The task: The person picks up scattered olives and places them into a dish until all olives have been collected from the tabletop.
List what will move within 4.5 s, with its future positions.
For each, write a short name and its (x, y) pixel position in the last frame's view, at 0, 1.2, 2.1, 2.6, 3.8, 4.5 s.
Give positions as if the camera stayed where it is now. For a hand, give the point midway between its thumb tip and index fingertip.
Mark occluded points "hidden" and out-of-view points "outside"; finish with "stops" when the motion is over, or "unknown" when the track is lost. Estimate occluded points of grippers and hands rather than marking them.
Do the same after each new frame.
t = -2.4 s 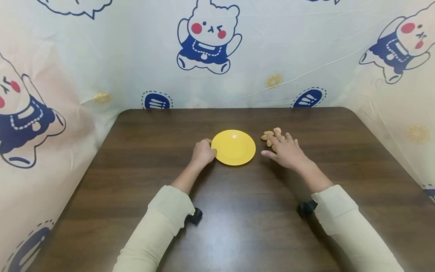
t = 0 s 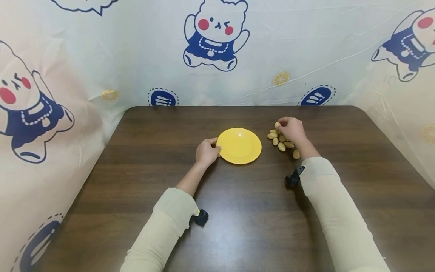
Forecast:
pale yellow olive: (277, 125) (235, 133) (230, 137) stops
right hand: (271, 124) (228, 132) (223, 136) (227, 131) (266, 122) (272, 130)

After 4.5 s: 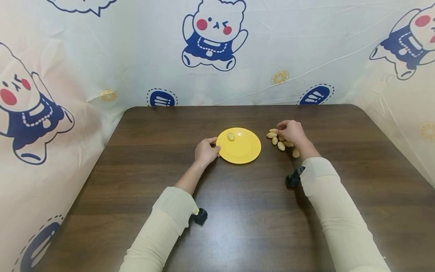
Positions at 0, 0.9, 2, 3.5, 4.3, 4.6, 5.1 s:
pale yellow olive: (274, 131) (270, 130) (266, 130) (246, 131) (238, 136) stops
right hand: (271, 129) (272, 131) (262, 129) (242, 129) (232, 134) stops

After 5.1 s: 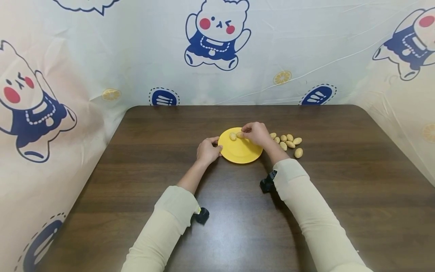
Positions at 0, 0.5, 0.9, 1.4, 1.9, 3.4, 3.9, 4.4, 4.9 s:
pale yellow olive: (297, 141) (297, 141) (297, 141) (297, 141) (297, 141) (296, 140) (294, 138) (286, 136) (273, 136)
right hand: (235, 133) (241, 131) (252, 128) (273, 126) (289, 130) (292, 141) (290, 138) (283, 137) (270, 136)

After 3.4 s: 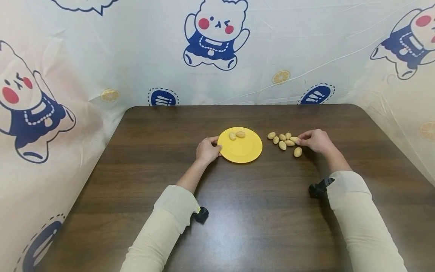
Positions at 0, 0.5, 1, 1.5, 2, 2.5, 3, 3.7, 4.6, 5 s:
pale yellow olive: (295, 140) (293, 138) (285, 135) (273, 135) (265, 135) (252, 137) (237, 140) (232, 142) stops
right hand: (291, 141) (289, 138) (282, 136) (269, 136) (261, 136) (248, 137) (233, 140) (228, 142) (232, 141) (242, 137)

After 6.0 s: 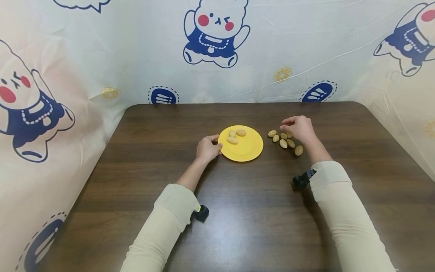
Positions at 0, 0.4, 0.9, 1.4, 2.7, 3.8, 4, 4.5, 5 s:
pale yellow olive: (289, 134) (289, 134) (289, 134) (288, 134) (289, 130) (272, 129) (267, 130) (254, 131) (244, 134)
right hand: (275, 126) (282, 128) (284, 132) (283, 133) (283, 129) (266, 129) (261, 129) (248, 131) (238, 134)

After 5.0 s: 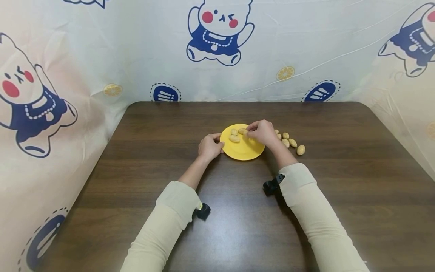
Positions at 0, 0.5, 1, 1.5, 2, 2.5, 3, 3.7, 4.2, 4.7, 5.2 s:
right hand: (241, 132) (236, 135) (235, 136) (236, 135) (236, 135) (239, 133) (252, 127) (270, 128) (269, 131) stops

